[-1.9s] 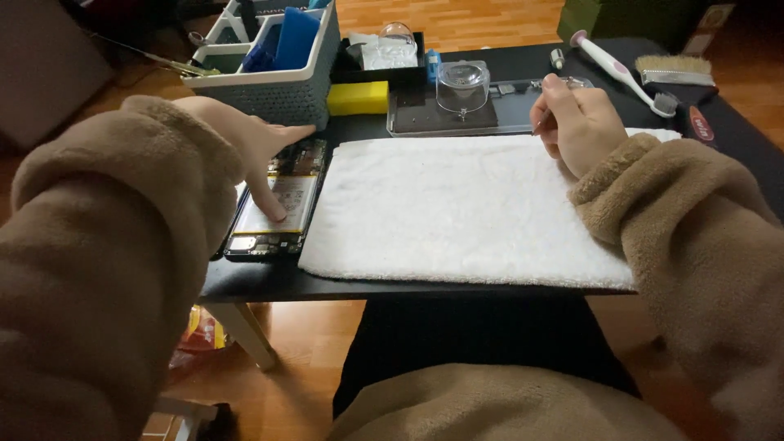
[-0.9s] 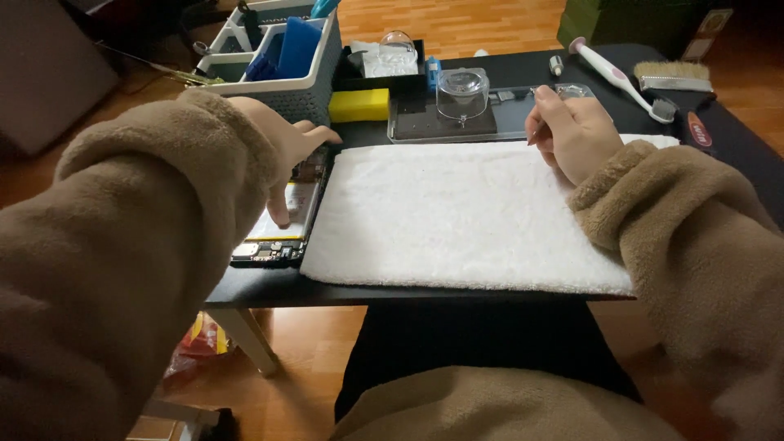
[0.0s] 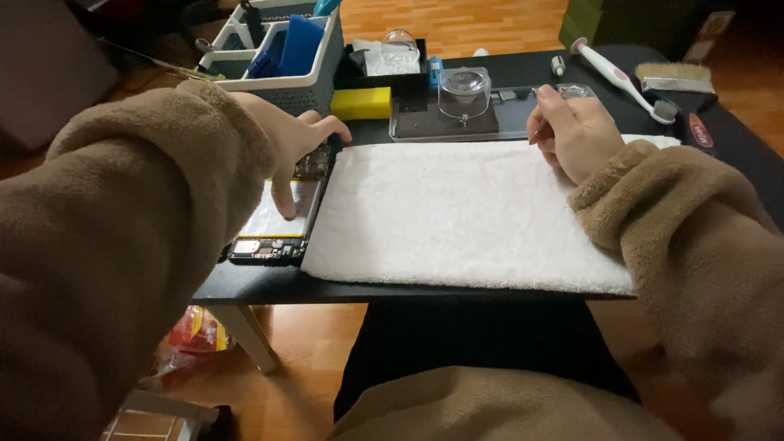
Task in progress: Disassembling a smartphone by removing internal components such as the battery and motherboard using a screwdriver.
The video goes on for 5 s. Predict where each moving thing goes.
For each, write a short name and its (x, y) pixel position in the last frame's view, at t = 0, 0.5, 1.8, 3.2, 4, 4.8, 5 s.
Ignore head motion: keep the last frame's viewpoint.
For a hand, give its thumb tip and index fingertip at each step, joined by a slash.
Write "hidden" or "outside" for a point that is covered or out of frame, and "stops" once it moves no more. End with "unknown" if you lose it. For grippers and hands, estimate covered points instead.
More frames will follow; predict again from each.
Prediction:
opened smartphone with exposed battery and motherboard: (283, 207) (283, 207) (283, 207) (182, 230) (548, 180) (519, 195) (519, 195)
small silver screwdriver bit: (538, 134) (537, 134) hidden (260, 240) (452, 180) hidden hidden
left hand: (290, 221)/(346, 136) (289, 222)/(335, 145) (319, 158)/(311, 125) (219, 186)/(205, 167) (417, 192)/(439, 99) (459, 201)/(479, 133) (247, 15)/(238, 26)
right hand: (540, 90)/(525, 142) (541, 92)/(529, 140) (548, 87)/(526, 137) (262, 226)/(230, 225) (464, 188)/(462, 180) (606, 155)/(624, 161) (605, 151)/(622, 146)

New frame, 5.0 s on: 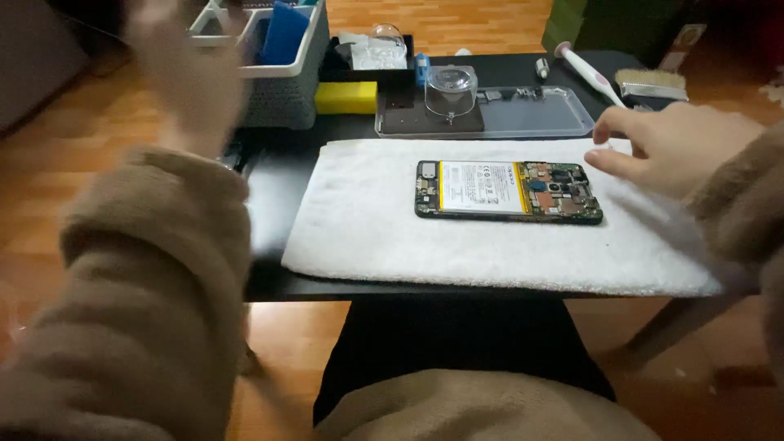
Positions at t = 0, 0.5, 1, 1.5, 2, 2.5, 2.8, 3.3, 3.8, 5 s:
opened smartphone with exposed battery and motherboard: (507, 191) (507, 191) (507, 191) (507, 191) (507, 191) (486, 182) (469, 179) (481, 178) stops
yellow translucent-handled screwdriver: (171, 60) (172, 61) (163, 58) (361, 67) (663, 80) (648, 127) (649, 128) (647, 118) (651, 132) (632, 124)
left hand: outside/(221, 9) (135, 28)/(136, 42) (127, 24)/(127, 40) outside/(257, 6) (547, 210)/(538, 89) (501, 217)/(510, 123) (512, 182)/(496, 143) (494, 142)/(505, 143) (489, 142)/(502, 144) (503, 151)/(502, 149)
right hand: (588, 153)/(604, 148) (513, 149)/(520, 149) (511, 157)/(512, 159) (448, 136)/(398, 126) (664, 50)/(664, 96) (586, 107)/(620, 120) (563, 124)/(585, 142) (577, 97)/(573, 153) (567, 153)/(579, 148) (559, 159)/(552, 161)

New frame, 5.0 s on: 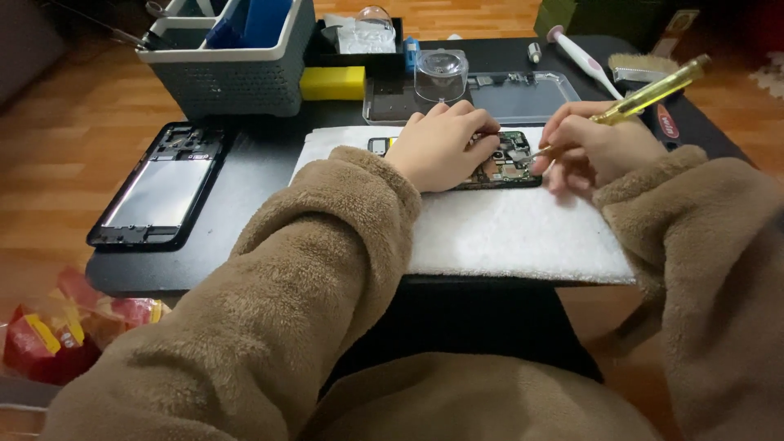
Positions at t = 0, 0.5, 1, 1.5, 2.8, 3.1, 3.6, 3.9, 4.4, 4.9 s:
opened smartphone with exposed battery and motherboard: (474, 169) (472, 166) (470, 169) (469, 169) (458, 160) stops
yellow translucent-handled screwdriver: (625, 108) (609, 134) (564, 121) (547, 124) (551, 111) (558, 109) (548, 117) (539, 127) stops
left hand: (495, 138)/(493, 136) (489, 134)/(493, 131) (485, 133)/(491, 132) (482, 134)/(490, 133) (466, 111)/(478, 107) (489, 138)/(490, 136) (488, 120)/(482, 121) (482, 104)/(482, 100) (485, 100)/(480, 94) (486, 100)/(482, 92)
right hand: (551, 146)/(544, 148) (544, 103)/(549, 122) (520, 155)/(530, 138) (526, 148)/(502, 138) (504, 107)/(509, 94) (521, 109)/(519, 99) (495, 117)/(500, 108) (470, 128)/(492, 119) (473, 116)/(478, 122) (475, 119)/(476, 120)

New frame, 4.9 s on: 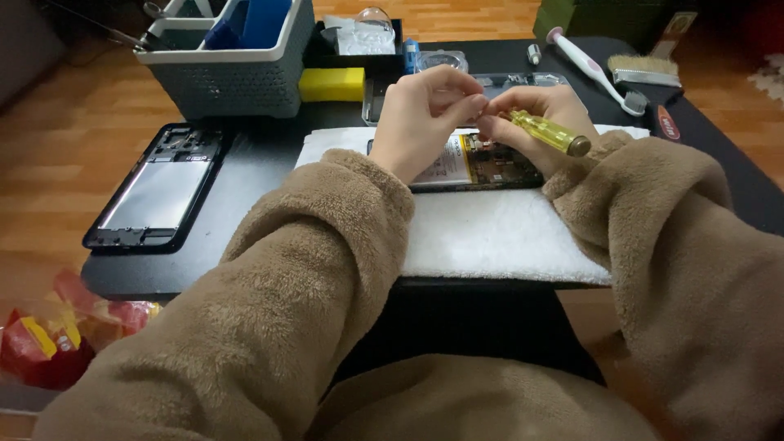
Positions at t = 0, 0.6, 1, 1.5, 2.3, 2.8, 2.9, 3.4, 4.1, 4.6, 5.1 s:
yellow translucent-handled screwdriver: (539, 129) (553, 121) (545, 129) (521, 154) (546, 136) (540, 143) (541, 143) (571, 111) (584, 64) (612, 97) (608, 112)
tiny black phone component: (481, 110) (479, 109) (483, 104) (484, 110) (488, 103) (484, 110) (478, 101) (515, 81) hidden hidden hidden
left hand: (486, 103)/(482, 96) (476, 100)/(481, 95) (477, 95)/(476, 87) (479, 96)/(481, 86) (491, 121)/(492, 99) (485, 118)/(486, 107) (483, 110)/(484, 97) (492, 87)/(490, 83) (467, 112)/(473, 120) stops
right hand: (475, 123)/(476, 123) (493, 106)/(495, 109) (492, 114)/(497, 109) (481, 119)/(489, 112) (497, 106)/(492, 99) (487, 112)/(492, 107) (486, 119)/(491, 109) (517, 93)/(514, 85) (560, 104)/(581, 98) (578, 77)/(568, 87) (592, 116)/(574, 109)

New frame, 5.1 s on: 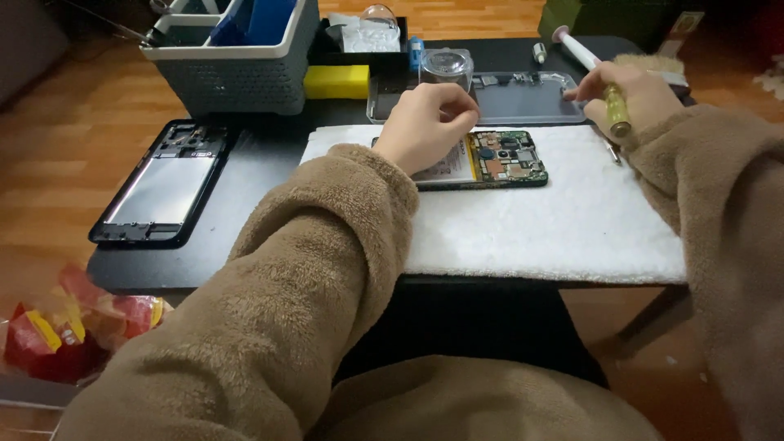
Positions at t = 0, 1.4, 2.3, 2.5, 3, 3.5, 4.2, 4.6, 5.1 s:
yellow translucent-handled screwdriver: (616, 108) (609, 92) (604, 93) (604, 91) (609, 83) (605, 86) (625, 65) (574, 30) (604, 48)
right hand: (599, 112)/(581, 105) (594, 98)/(577, 87) (578, 97)/(575, 87) (581, 98)/(575, 87) (589, 89)/(579, 79) (587, 96)/(574, 86) (586, 49)/(588, 57) (552, 22)/(564, 28) (544, 39)/(542, 85)

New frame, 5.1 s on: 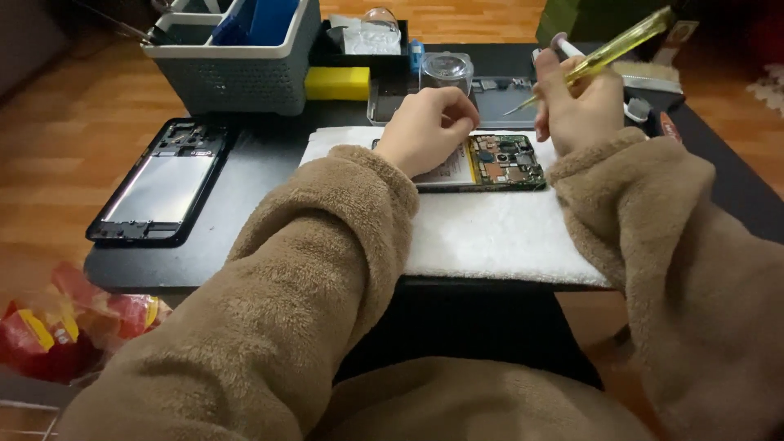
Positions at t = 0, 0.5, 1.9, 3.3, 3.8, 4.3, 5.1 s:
yellow translucent-handled screwdriver: (600, 56) (568, 66) (488, 51) (540, 167) (538, 161) (529, 149) (571, 81)
small blue-black camera module: (485, 156) (485, 156) hidden hidden hidden hidden (518, 104)
left hand: (467, 120)/(479, 126) (457, 125)/(481, 123) (458, 130)/(469, 112) (466, 131)/(478, 126) stops
right hand: (542, 47)/(540, 92) (519, 62)/(517, 104) (477, 62)/(477, 105) (493, 180)/(521, 156) (488, 178)/(517, 149) (490, 162)/(513, 143) (532, 87)/(553, 76)

